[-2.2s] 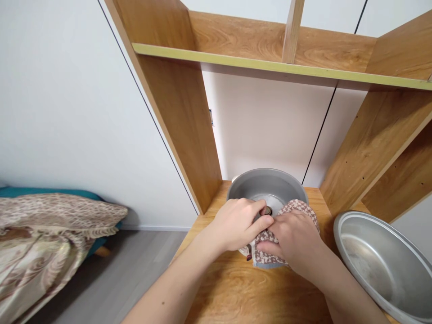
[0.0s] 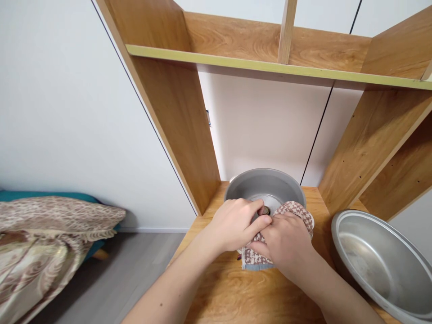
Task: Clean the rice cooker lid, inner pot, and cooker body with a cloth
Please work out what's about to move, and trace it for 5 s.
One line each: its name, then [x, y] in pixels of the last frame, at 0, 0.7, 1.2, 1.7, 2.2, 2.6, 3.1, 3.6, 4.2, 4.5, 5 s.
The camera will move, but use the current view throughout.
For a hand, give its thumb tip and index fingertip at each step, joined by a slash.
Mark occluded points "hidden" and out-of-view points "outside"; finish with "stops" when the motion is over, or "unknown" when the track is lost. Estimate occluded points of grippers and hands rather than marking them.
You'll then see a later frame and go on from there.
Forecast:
right hand: [252, 242]/[260, 236] [255, 247]/[265, 235] [252, 244]/[264, 236] [254, 245]/[264, 235] [257, 246]/[267, 236] [249, 242]/[259, 236] [248, 241]/[258, 236] [255, 247]/[266, 237] [256, 249]/[268, 235] [255, 249]/[267, 235] [249, 248]/[262, 236]

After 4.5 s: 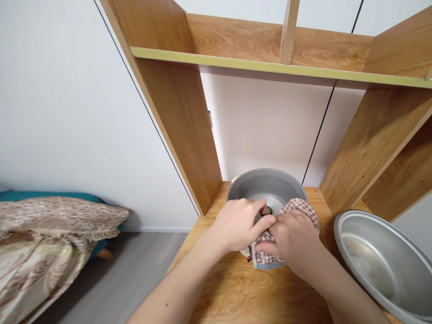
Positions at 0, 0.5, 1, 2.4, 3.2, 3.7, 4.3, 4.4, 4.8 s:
right hand: [258, 248]/[270, 235] [252, 248]/[265, 236] [258, 253]/[271, 235] [250, 238]/[265, 238] [258, 247]/[270, 234] stops

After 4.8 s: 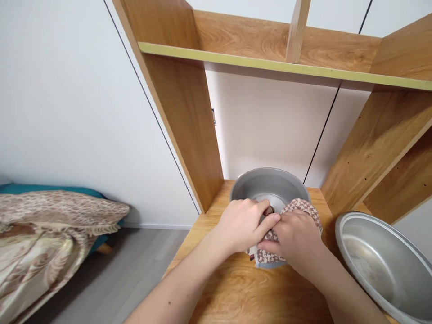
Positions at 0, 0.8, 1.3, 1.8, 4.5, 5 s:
brown and white patterned cloth: [288, 229] [286, 232] [290, 230] [287, 231] [285, 236] [283, 241]
left hand: [276, 211]/[263, 222] [277, 210]/[264, 221] [277, 211]/[263, 221] [276, 211]/[264, 221] [291, 196]/[274, 220] [292, 197]/[275, 225]
right hand: [259, 245]/[270, 234] [256, 245]/[270, 235] [262, 250]/[273, 235] [259, 247]/[271, 235] [251, 241]/[279, 236] [258, 242]/[284, 236]

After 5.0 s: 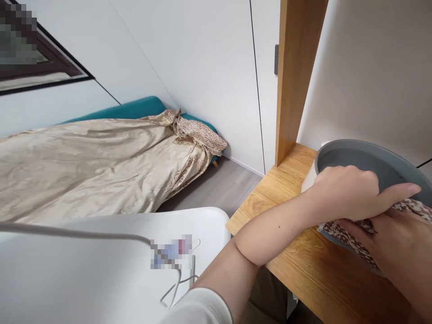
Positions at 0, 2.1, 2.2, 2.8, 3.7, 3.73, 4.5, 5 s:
brown and white patterned cloth: [378, 230] hidden [369, 231] [384, 223] [379, 220] [378, 221] [379, 227] [380, 227]
left hand: [428, 190]/[366, 208] outside/[365, 210] [431, 188]/[366, 209] [411, 181]/[360, 192] [407, 178]/[357, 189] [406, 178]/[358, 189] [404, 178]/[356, 189] [403, 174]/[356, 191]

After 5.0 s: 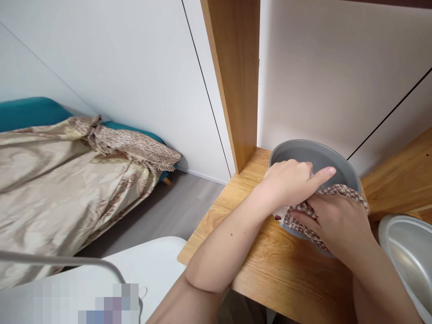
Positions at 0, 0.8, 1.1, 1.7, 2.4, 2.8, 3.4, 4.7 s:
right hand: [294, 203]/[311, 213] [295, 204]/[312, 213] [293, 197]/[307, 208] [296, 204]/[309, 208] [294, 209]/[310, 210] [293, 200]/[305, 206] [298, 210]/[311, 210] [292, 203]/[307, 210]

